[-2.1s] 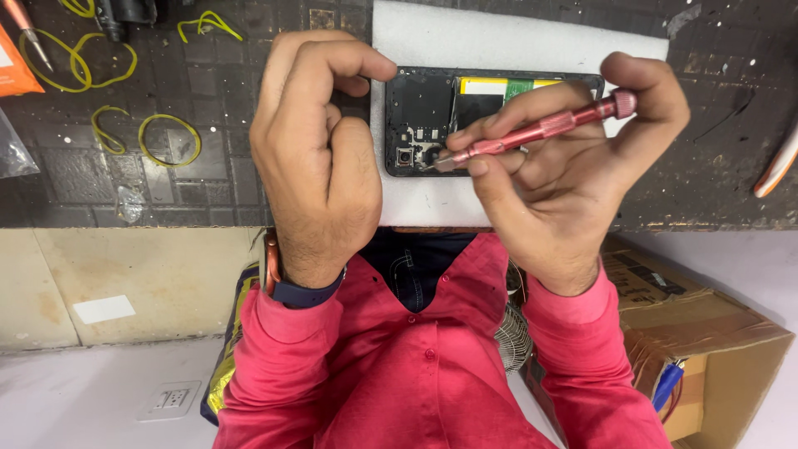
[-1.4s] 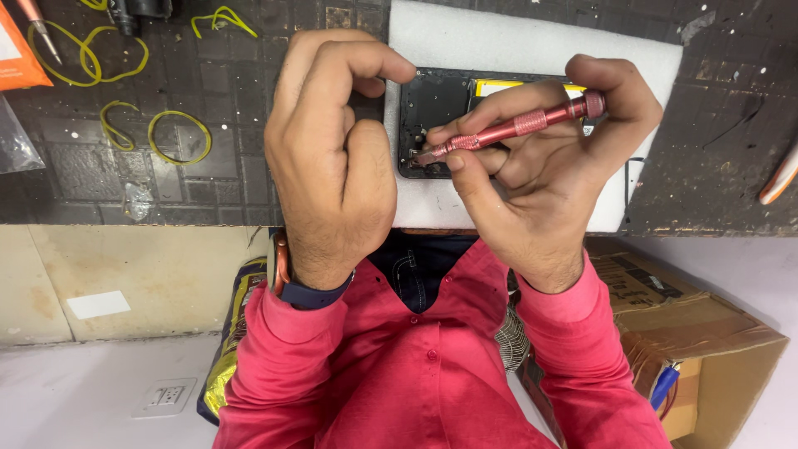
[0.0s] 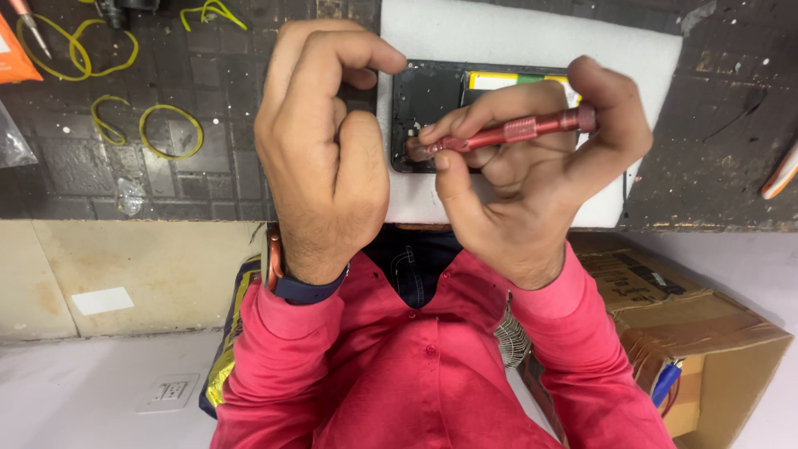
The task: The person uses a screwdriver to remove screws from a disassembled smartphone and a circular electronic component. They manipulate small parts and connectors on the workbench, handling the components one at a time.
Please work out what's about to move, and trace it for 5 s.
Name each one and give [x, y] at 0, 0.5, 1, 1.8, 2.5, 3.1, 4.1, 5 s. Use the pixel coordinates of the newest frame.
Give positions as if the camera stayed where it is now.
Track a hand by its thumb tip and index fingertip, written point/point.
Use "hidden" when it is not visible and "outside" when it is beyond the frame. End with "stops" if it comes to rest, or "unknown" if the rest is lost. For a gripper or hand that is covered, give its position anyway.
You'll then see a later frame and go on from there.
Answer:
red precision screwdriver: [505, 133] [478, 186] hidden hidden hidden hidden hidden hidden
left hand: [344, 116]/[381, 71] [341, 117]/[380, 73] [342, 114]/[378, 73] [309, 106]/[343, 70] [316, 108]/[350, 82] [323, 118]/[357, 97] [320, 141]/[345, 119] [307, 101]/[332, 84]
right hand: [444, 143]/[572, 80] [421, 166]/[529, 140] [405, 180]/[397, 141] [395, 206]/[390, 183] [406, 197]/[465, 217] [400, 207]/[461, 212] [363, 196]/[420, 229] [393, 198]/[440, 218]

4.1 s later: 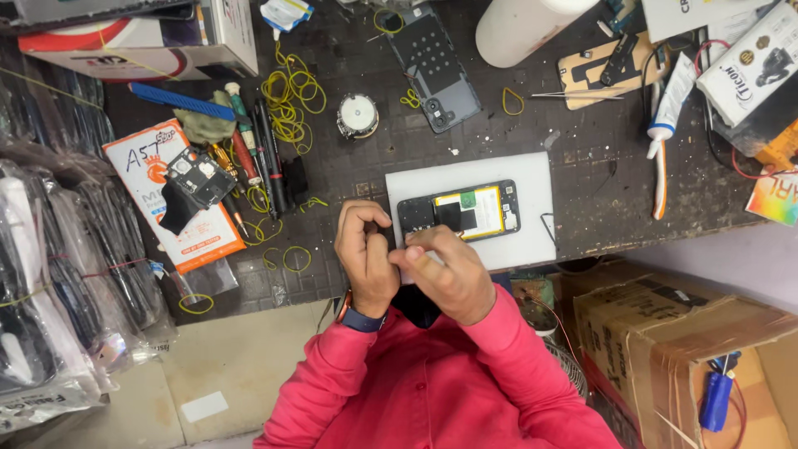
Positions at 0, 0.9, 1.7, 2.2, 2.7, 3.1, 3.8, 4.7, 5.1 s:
red precision screwdriver: hidden hidden [418, 241] [422, 240] [511, 186] [594, 135] [553, 116] [570, 110] [576, 110]
left hand: [373, 236]/[383, 224] [365, 220]/[375, 211] [367, 217]/[374, 207] [365, 215]/[370, 210] [365, 214]/[371, 208] [366, 211]/[373, 208] [367, 203]/[373, 201] stops
right hand: [396, 255]/[409, 249] [410, 254]/[415, 244] [409, 243]/[423, 230] [406, 241]/[433, 234] [437, 257]/[462, 246] [574, 131]/[627, 120] [543, 115]/[580, 101] [562, 105]/[595, 95] [563, 106]/[596, 96]

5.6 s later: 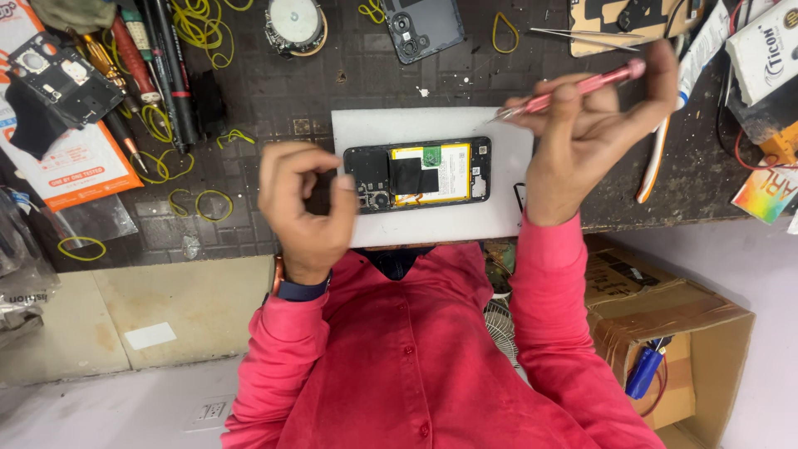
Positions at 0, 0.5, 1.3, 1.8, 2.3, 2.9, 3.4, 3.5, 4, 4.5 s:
red precision screwdriver: [571, 90] [464, 131] [454, 136] [467, 133] [462, 136] [459, 139] [460, 138] [460, 139] [479, 142] [474, 141]
left hand: [339, 175]/[331, 161] [402, 189]/[392, 166] [394, 185]/[388, 176] [388, 176]/[379, 168] [389, 176]/[382, 165] [294, 73]/[281, 73] [261, 43]/[246, 48] [269, 53]/[250, 56] [380, 147]/[370, 139] [396, 157]/[387, 145]
right hand: [566, 80]/[648, 56] [462, 121]/[511, 78] [448, 126]/[494, 85] [463, 124]/[516, 88] [458, 129]/[512, 94] [451, 130]/[502, 95] [450, 134]/[498, 97] [451, 133]/[499, 98] [449, 142]/[538, 103] [446, 142]/[531, 101]

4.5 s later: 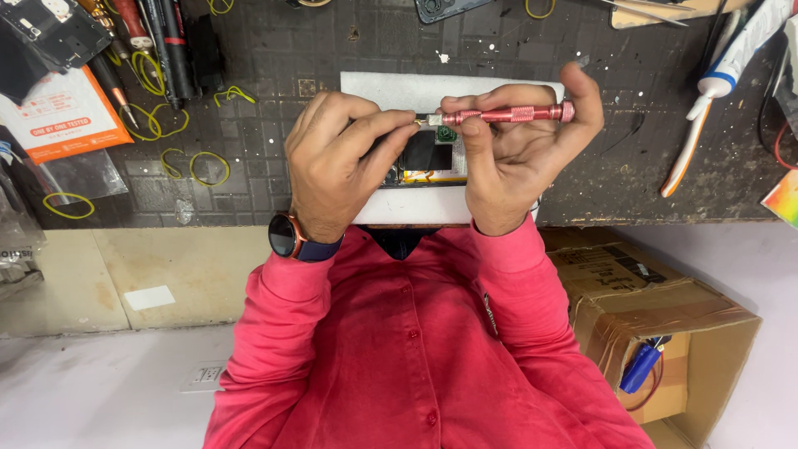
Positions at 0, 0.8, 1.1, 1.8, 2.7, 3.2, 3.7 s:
red precision screwdriver: [497, 116] [495, 118] [493, 120] [491, 130] [446, 180] [444, 184] [523, 170]
left hand: [410, 127]/[402, 113] [410, 127]/[405, 113] [410, 126]/[405, 111] [316, 123]/[350, 110] [313, 132]/[347, 123] stops
right hand: [466, 115]/[566, 74] [463, 117]/[560, 80] [458, 118]/[559, 83] [458, 132]/[569, 109] [428, 189]/[504, 170] [424, 190]/[487, 172] [507, 167]/[571, 125]

